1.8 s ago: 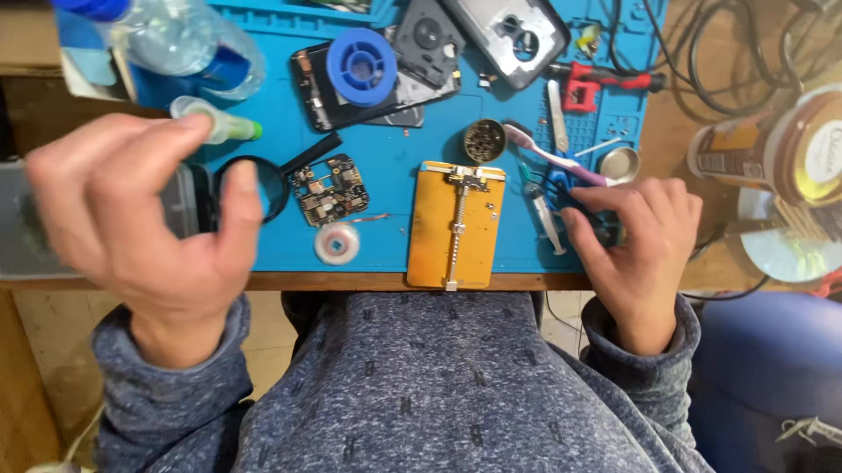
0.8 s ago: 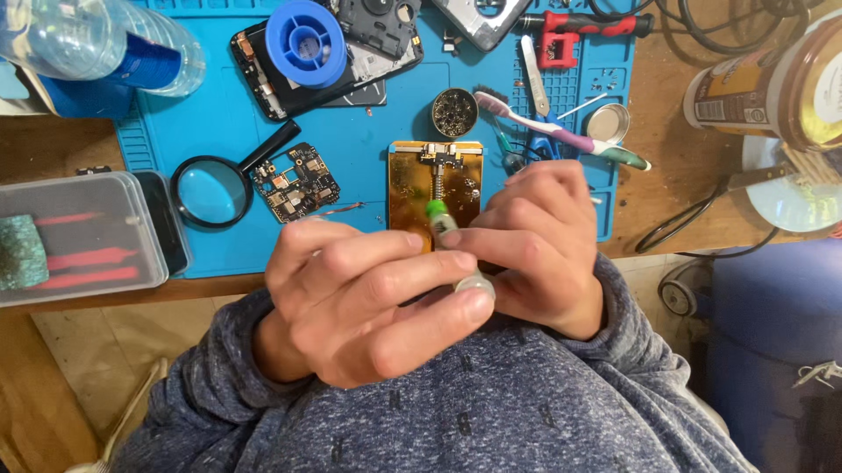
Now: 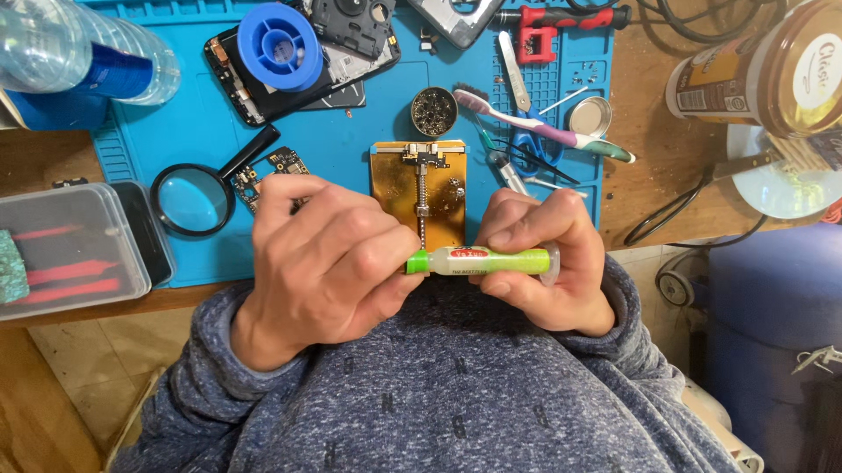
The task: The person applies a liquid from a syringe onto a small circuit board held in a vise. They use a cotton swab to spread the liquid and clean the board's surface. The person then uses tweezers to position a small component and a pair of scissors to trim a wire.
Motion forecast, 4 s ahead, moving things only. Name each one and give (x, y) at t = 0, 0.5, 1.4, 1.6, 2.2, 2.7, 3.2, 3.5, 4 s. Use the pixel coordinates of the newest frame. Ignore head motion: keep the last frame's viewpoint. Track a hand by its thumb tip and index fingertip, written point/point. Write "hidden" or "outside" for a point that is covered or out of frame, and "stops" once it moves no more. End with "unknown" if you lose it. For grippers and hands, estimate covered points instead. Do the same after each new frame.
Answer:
flux syringe with green and red label: (491, 261) (498, 258) (529, 247) (546, 237) (430, 283) (376, 241) (410, 237) (424, 246) (430, 250)
small green cap: (417, 263) (422, 269) (335, 167) (339, 160) (322, 128) stops
black curved tweezers: (533, 159) (533, 159) (533, 159) (533, 159) (533, 159) (544, 169) (592, 226) (566, 231) (548, 232)
left hand: (418, 274)/(411, 240) (433, 281)/(412, 247) (342, 165)/(327, 155) (343, 161)/(329, 140) (440, 310)/(456, 255) (377, 272)/(375, 220) (407, 267)/(400, 216) (417, 278)/(415, 221) (428, 279)/(419, 229)
right hand: (491, 282)/(509, 246) (500, 277)/(512, 244) (537, 265)/(559, 230) (543, 258)/(584, 232) (440, 327)/(467, 299) (535, 169)/(554, 156) (590, 233)/(600, 217) (544, 246)/(553, 227) (514, 243)/(508, 249)

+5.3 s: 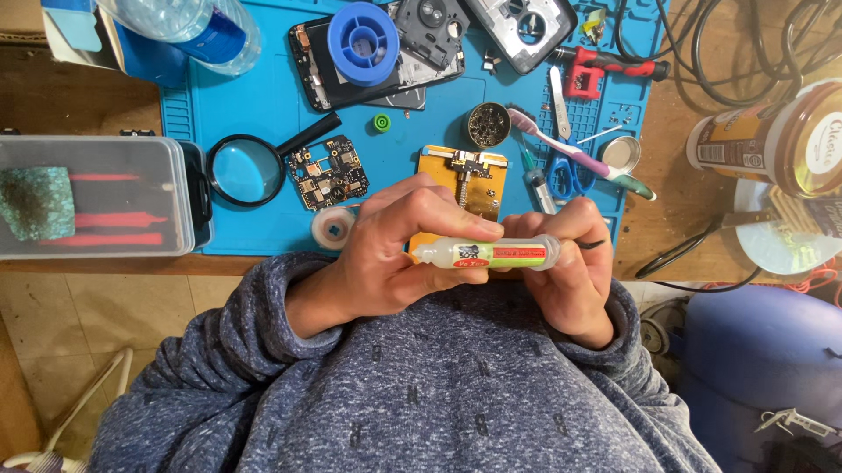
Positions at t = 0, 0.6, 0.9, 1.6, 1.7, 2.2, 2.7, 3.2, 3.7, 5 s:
flux syringe with green and red label: (484, 252) (468, 236) (453, 227) (447, 233) (448, 234) (451, 241) (463, 253) (463, 253) (473, 259) (417, 226)
black curved tweezers: (588, 244) (617, 252) (704, 250) (632, 218) (633, 220) (710, 270) (665, 241) hidden hidden hidden
white cotton swab: (608, 208) (608, 208) (608, 208) (594, 204) (593, 204) (697, 243) (648, 230) (622, 236) (645, 250) (626, 224)
left hand: (479, 276)/(487, 235) (464, 262)/(460, 218) (463, 250)/(432, 203) (456, 254)/(438, 210) (456, 254)/(438, 210) (469, 262)/(449, 219) (487, 271)/(468, 228) (487, 272)/(468, 229) (494, 272)/(488, 237) (446, 239)/(417, 198)
right hand: (563, 246)/(549, 255) (655, 259)/(630, 266) (772, 258)/(814, 288) (606, 217)/(615, 215) (609, 220)/(619, 215) (631, 262)/(650, 252) (616, 245)/(600, 240) (591, 257)/(597, 243) (607, 267)/(619, 254) (598, 241)/(602, 236)

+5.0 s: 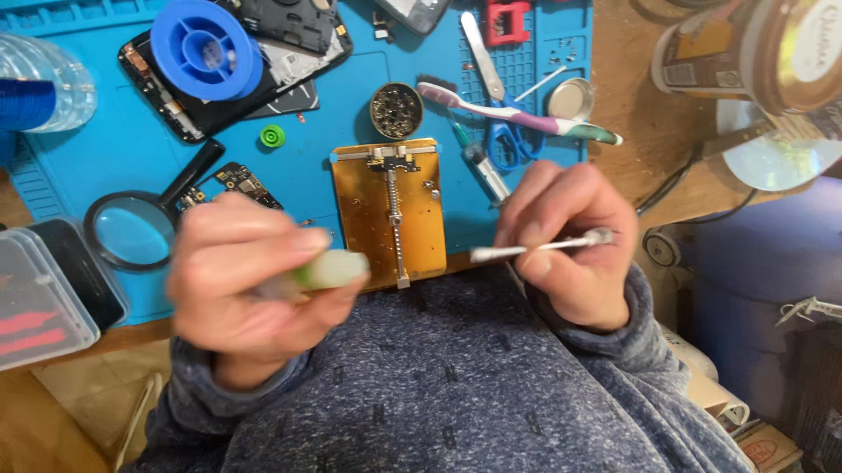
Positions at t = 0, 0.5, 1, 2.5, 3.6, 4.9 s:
flux syringe with green and red label: (316, 273) (301, 266) (304, 274) (297, 273) (302, 277) (291, 263)
white cotton swab: (542, 246) (454, 176) (430, 169) (429, 170) (419, 183) (454, 176)
left hand: (357, 278)/(307, 241) (334, 287)/(287, 236) (326, 294)/(291, 242) (320, 294)/(285, 242) (324, 309)/(285, 244) (320, 278)/(282, 230)
right hand: (526, 253)/(537, 236) (437, 176)/(442, 171) (422, 165)/(423, 165) (420, 168)/(425, 171) (402, 179)/(410, 174) (445, 170)/(456, 223)

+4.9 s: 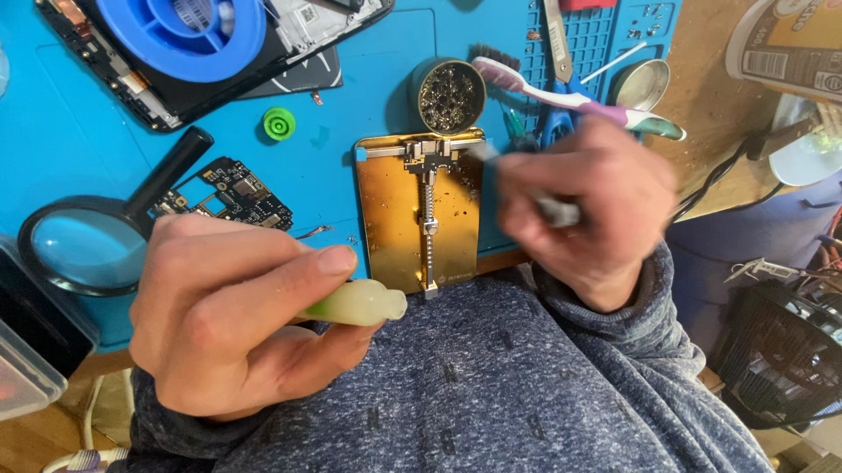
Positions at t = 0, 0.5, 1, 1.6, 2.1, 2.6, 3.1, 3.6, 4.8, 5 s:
flux syringe with green and red label: (342, 304) (313, 303) (319, 294) (327, 293) (388, 269) (362, 284) (366, 239) (359, 264) (377, 294) (352, 335)
white cotton swab: (522, 181) (617, 187) (523, 198) (514, 189) (518, 189) (551, 200) (591, 222) (524, 239) (477, 221) (477, 221)
left hand: (376, 319)/(329, 262) (356, 308)/(298, 258) (372, 306)/(314, 251) (376, 306)/(326, 246) (422, 283)/(409, 233) (395, 303)/(376, 229) (405, 261)/(356, 204) (390, 284)/(354, 224) (393, 331)/(359, 252) (360, 382)/(325, 290)
right hand: (514, 175)/(518, 236) (605, 189)/(613, 177) (518, 193)/(517, 188) (508, 184)/(511, 182) (519, 191)/(520, 180) (541, 196)/(549, 189) (589, 229)/(587, 211) (513, 249)/(514, 235) (653, 236)/(605, 242) (735, 230)/(710, 169)

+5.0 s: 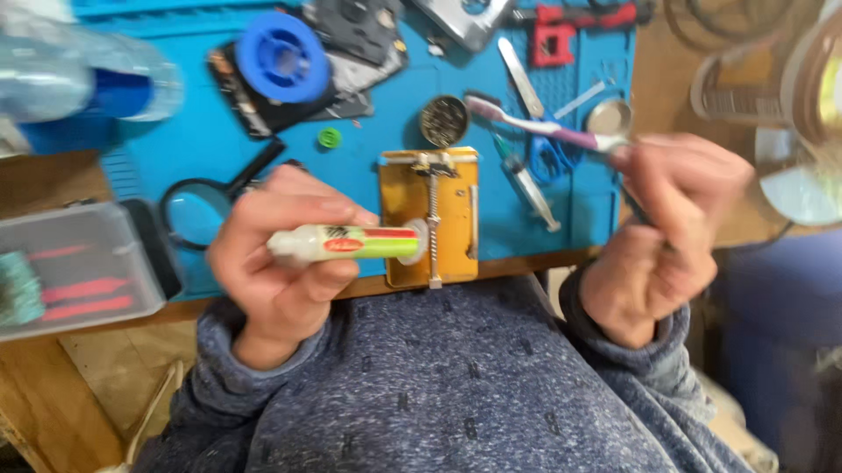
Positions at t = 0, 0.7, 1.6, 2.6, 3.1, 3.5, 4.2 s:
flux syringe with green and red label: (350, 242) (368, 256) (387, 254) (388, 279) (394, 274) (339, 254) (427, 255)
black curved tweezers: (637, 206) (526, 253) (505, 247) (516, 254) (514, 249) (706, 227) hidden
left hand: (349, 266)/(338, 216) (363, 289)/(338, 238) (379, 280)/(357, 237) (381, 311)/(369, 261) (392, 306)/(376, 254) (346, 273)/(314, 234) (435, 290)/(420, 235)
right hand: (654, 202)/(627, 156) (506, 268)/(499, 245) (501, 268)/(484, 258) (492, 266)/(483, 264) (498, 262)/(484, 259) (712, 237)/(734, 238) (450, 296)/(460, 221)

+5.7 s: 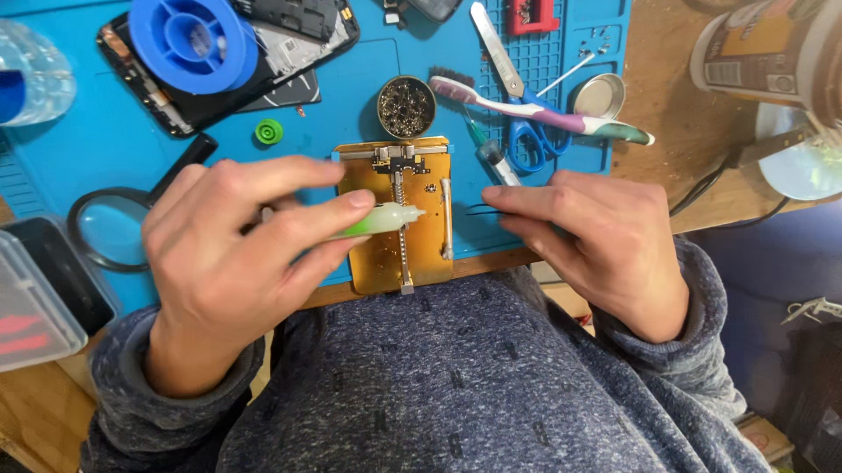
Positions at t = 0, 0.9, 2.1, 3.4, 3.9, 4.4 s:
black curved tweezers: (492, 209) (475, 195) stops
left hand: (373, 219)/(361, 200) (378, 235)/(378, 193) (391, 223)/(370, 196) stops
right hand: (503, 220)/(493, 191) (471, 201)/(473, 183) (467, 194)/(472, 182) (466, 194)/(477, 187) (464, 191)/(473, 181) (468, 197)/(475, 183)

